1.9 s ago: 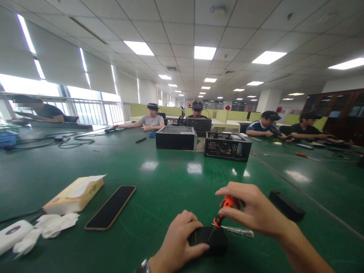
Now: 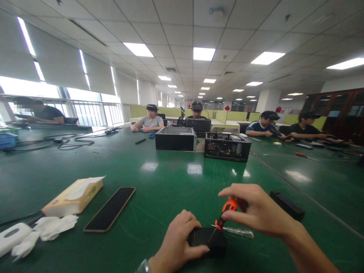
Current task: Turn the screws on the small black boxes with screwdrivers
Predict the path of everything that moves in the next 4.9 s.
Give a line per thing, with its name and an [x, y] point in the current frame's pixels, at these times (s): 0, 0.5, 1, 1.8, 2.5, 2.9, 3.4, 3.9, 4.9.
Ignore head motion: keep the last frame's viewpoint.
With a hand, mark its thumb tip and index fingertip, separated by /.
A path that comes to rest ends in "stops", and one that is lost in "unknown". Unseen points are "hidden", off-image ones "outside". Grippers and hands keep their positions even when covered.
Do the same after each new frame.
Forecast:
right hand: [223, 215]/[219, 201] [222, 217]/[221, 205] [225, 214]/[218, 205] [229, 218]/[223, 211] [228, 220]/[225, 211] [229, 216]/[226, 210] [231, 221]/[227, 213] [228, 220]/[233, 218] [230, 217]/[224, 212]

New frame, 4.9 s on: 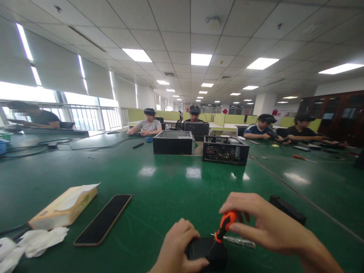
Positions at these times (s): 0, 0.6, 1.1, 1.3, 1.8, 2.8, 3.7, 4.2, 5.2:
orange and black screwdriver: [222, 230] [224, 231] [226, 231] [223, 231] [226, 234] [231, 212] stops
clear tester screwdriver: [237, 240] [237, 240] [237, 240] [237, 240] [237, 240] [237, 240] [252, 243] [253, 248] [236, 246]
left hand: [212, 266]/[201, 243] [212, 265]/[201, 242] [211, 265]/[201, 242] [211, 267]/[201, 243] [209, 265]/[200, 243] [211, 270]/[200, 243] [208, 261]/[201, 244] stops
right hand: [229, 227]/[223, 221] [229, 229]/[234, 227] [224, 223]/[244, 224] [230, 227]/[231, 225] [227, 227]/[246, 227] [239, 218]/[238, 216] [260, 246]/[263, 243] [263, 252]/[262, 246] [239, 252]/[242, 248]

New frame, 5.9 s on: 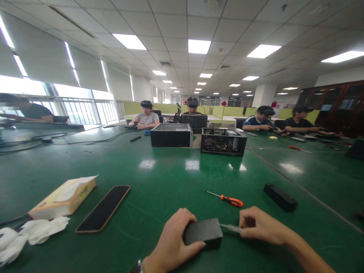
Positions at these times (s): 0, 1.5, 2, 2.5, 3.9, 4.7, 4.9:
clear tester screwdriver: [233, 228] [234, 219] stops
small black box: [202, 234] [203, 234] [203, 234] [203, 234] [253, 192] [254, 190] [254, 188]
left hand: [203, 244]/[197, 228] [200, 244]/[198, 228] [200, 243]/[194, 230] [199, 245]/[195, 230] [191, 224]/[190, 225] [192, 224]/[192, 228] [192, 224]/[192, 228]
right hand: [241, 236]/[245, 234] [211, 253]/[208, 221] [211, 244]/[207, 221] [212, 249]/[207, 223] [253, 190]/[260, 191] [252, 191]/[259, 190] [251, 188]/[260, 189]

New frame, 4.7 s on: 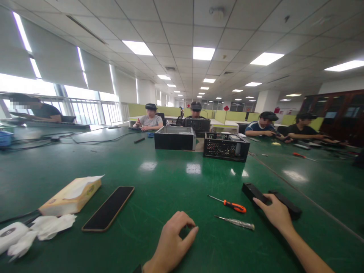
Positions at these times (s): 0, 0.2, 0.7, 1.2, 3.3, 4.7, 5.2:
small black box: [287, 204] [287, 204] [287, 204] [287, 204] [283, 202] [206, 236] [206, 237]
left hand: [195, 227]/[195, 231] [195, 228]/[195, 232] [196, 229]/[196, 233] [196, 230]/[196, 234] [197, 232]/[197, 236] [208, 247]/[204, 231] [210, 250]/[203, 231]
right hand: [255, 197]/[262, 197] [254, 194]/[263, 195] [257, 194]/[260, 191] [260, 191]/[261, 189] [284, 203]/[289, 203] [213, 247]/[208, 230] [213, 250]/[207, 228]

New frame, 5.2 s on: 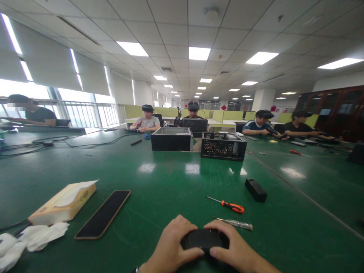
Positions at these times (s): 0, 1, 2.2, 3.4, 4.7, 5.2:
orange and black screwdriver: [229, 205] [229, 205] [237, 212] [224, 209] [226, 214] [225, 213]
left hand: [207, 254]/[200, 234] [204, 254]/[199, 231] [199, 248]/[197, 233] [203, 251]/[198, 234] stops
right hand: [210, 254]/[205, 231] [243, 194]/[246, 204] [245, 197]/[243, 203] [223, 199]/[222, 200] [231, 208]/[222, 198] [230, 207]/[221, 193]

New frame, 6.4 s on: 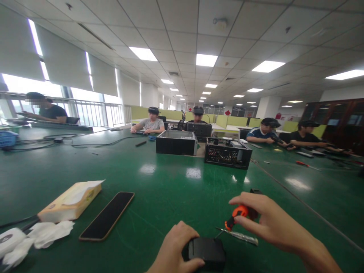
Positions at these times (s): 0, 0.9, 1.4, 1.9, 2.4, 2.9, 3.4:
orange and black screwdriver: [232, 221] [232, 222] [222, 228] [223, 227] [223, 227] [223, 239] [227, 236]
right hand: [237, 218]/[229, 208] [232, 219]/[237, 220] [227, 218]/[225, 220] [229, 218]/[228, 220] [228, 217]/[227, 219] [222, 237]/[232, 234] [226, 225]/[226, 220]

